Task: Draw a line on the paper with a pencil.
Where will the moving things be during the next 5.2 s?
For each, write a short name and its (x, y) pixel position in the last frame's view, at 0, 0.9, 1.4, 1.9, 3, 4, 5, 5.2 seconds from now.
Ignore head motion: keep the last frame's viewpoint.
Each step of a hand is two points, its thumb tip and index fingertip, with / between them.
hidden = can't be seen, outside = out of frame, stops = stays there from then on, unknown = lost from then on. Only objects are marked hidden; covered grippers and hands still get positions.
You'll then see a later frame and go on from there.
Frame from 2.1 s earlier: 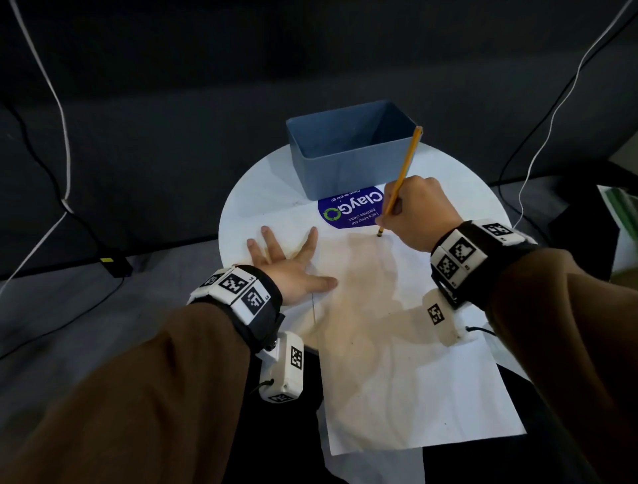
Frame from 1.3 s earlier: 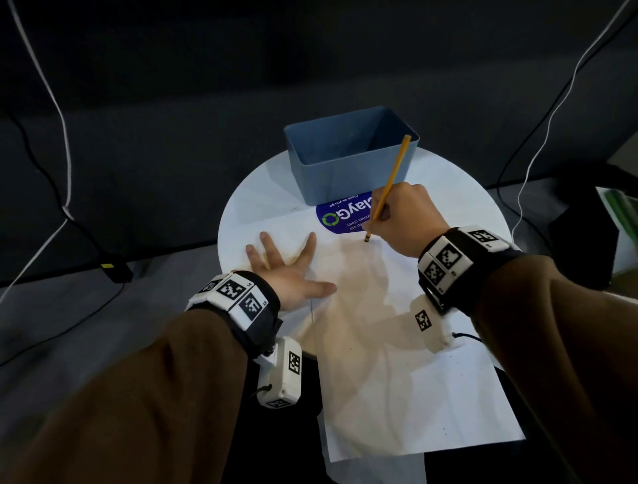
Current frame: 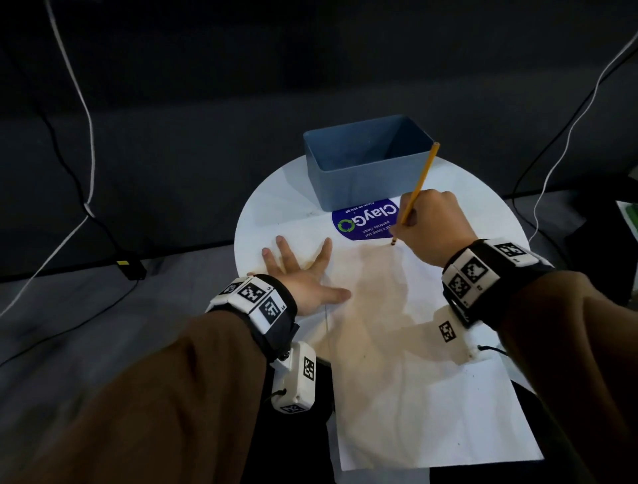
yellow pencil: (415, 194) (370, 194) (360, 196) (356, 199) (386, 197) (420, 190) (393, 202) (378, 202)
right hand: (388, 226)/(404, 224) (352, 226)/(361, 228) (339, 229)/(351, 227) (334, 232)/(346, 231) (368, 224)/(376, 225) (395, 225)/(409, 224) (377, 236)/(385, 238) (358, 235)/(369, 238)

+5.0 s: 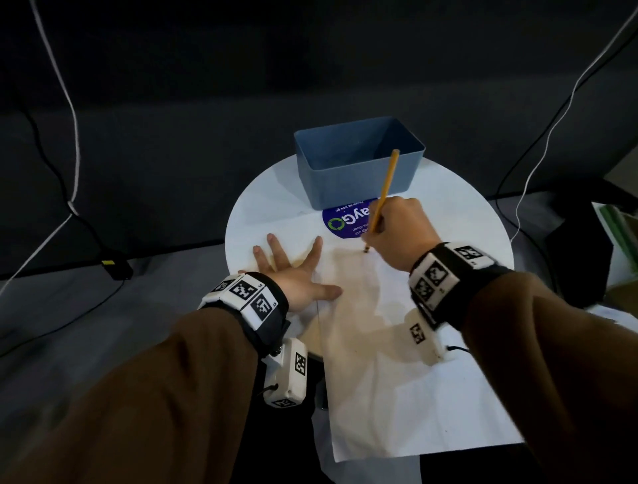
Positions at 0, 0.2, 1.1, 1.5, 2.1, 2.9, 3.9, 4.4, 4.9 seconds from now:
yellow pencil: (382, 201) (367, 201) (394, 204) (429, 199) (410, 225) (444, 218) (386, 210) (385, 197) (376, 210)
left hand: (342, 289)/(314, 239) (342, 288)/(315, 241) (342, 287)/(316, 238) (342, 288)/(317, 238) (344, 288)/(318, 239) (345, 288)/(319, 239) (334, 279)/(317, 240) stops
right hand: (366, 234)/(374, 236) (348, 233)/(359, 235) (368, 235)/(380, 237) (397, 231)/(410, 234) (385, 255)/(398, 257) (419, 250)/(429, 254) (370, 244)/(383, 243) (374, 230)/(380, 232) (360, 239)/(367, 239)

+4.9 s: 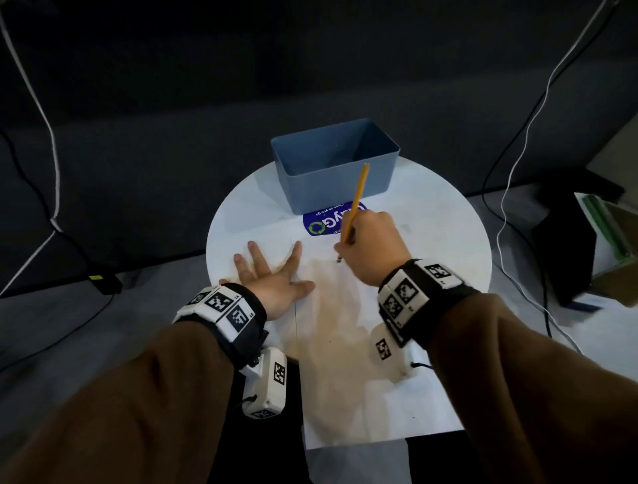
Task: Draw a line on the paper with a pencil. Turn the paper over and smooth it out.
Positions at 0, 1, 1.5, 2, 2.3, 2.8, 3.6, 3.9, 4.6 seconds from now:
yellow pencil: (353, 213) (364, 209) (348, 209) (380, 206) (347, 205) (386, 213) (315, 223) (287, 231) (287, 231)
left hand: (314, 281)/(297, 245) (314, 279)/(295, 242) (314, 277)/(295, 246) (315, 281)/(295, 244) (316, 280)/(296, 244) (315, 281)/(298, 244) (308, 275)/(273, 245) (309, 276)/(274, 246) (294, 275)/(276, 248)
right hand: (339, 242)/(345, 241) (352, 237)/(359, 236) (341, 237)/(347, 235) (367, 230)/(373, 227) (332, 233)/(340, 232) (370, 237)/(375, 237) (364, 221)/(363, 230) (335, 228)/(331, 227) (387, 314)/(384, 267)

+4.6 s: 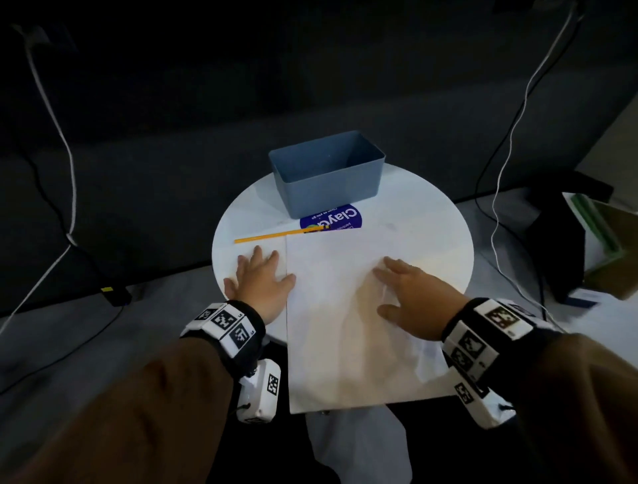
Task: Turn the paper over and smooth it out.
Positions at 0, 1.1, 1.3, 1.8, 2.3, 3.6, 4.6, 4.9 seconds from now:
white sheet of paper: (359, 309) (352, 302) (345, 298) (327, 286) stops
left hand: (292, 273)/(275, 250) (287, 277)/(286, 291) (282, 269)/(279, 281) (272, 262)/(266, 277) stops
right hand: (377, 304)/(373, 263) (383, 296)/(357, 258) (375, 294)/(352, 254) (303, 314)/(302, 271) (301, 320)/(300, 277) (355, 294)/(351, 256) (299, 314)/(302, 274) (371, 277)/(379, 243)

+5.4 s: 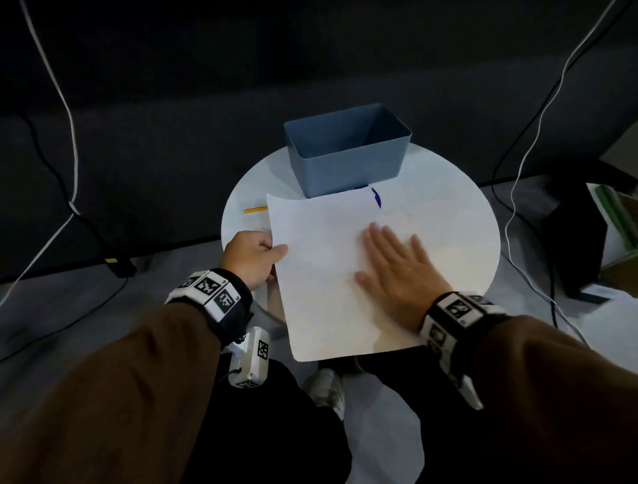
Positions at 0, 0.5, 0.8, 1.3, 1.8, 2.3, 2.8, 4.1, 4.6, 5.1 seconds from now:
white sheet of paper: (345, 271) (337, 277) (338, 282) (342, 285) (332, 281) (343, 282) (333, 281) (348, 282) (344, 286) (342, 290)
left hand: (283, 246)/(277, 258) (284, 247)/(276, 263) (283, 247)/(276, 262) (282, 251)/(271, 259) (280, 248)/(274, 261) (280, 252)/(271, 262) (279, 252)/(274, 261) (279, 251)/(269, 256) (286, 239)/(276, 258) (291, 247)/(298, 229)
right hand: (358, 272)/(366, 233) (321, 275)/(325, 237) (325, 252)/(335, 216) (374, 253)/(389, 220) (310, 243)/(322, 215) (375, 213)/(383, 187) (285, 243)/(299, 215) (360, 226)/(378, 197) (307, 273)/(308, 222) (347, 268)/(345, 231)

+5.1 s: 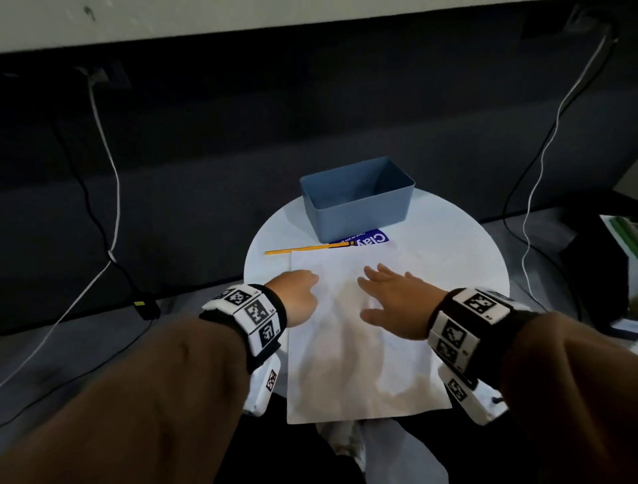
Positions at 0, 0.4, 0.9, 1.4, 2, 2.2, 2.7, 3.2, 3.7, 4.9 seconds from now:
left hand: (308, 291)/(314, 273) (347, 319)/(327, 285) (372, 309)/(348, 277) (380, 284)/(373, 263) (415, 283)/(410, 266) (384, 273)/(388, 255) (378, 289)/(358, 263) (395, 285)/(366, 261) (314, 282)/(307, 284) (299, 294)/(299, 282)
right hand: (361, 310)/(358, 274) (385, 325)/(368, 290) (421, 315)/(395, 296) (435, 309)/(398, 297) (435, 312)/(395, 296) (436, 309)/(398, 293) (447, 344)/(404, 325) (459, 342)/(405, 327) (453, 342)/(405, 329) (378, 356)/(363, 307)

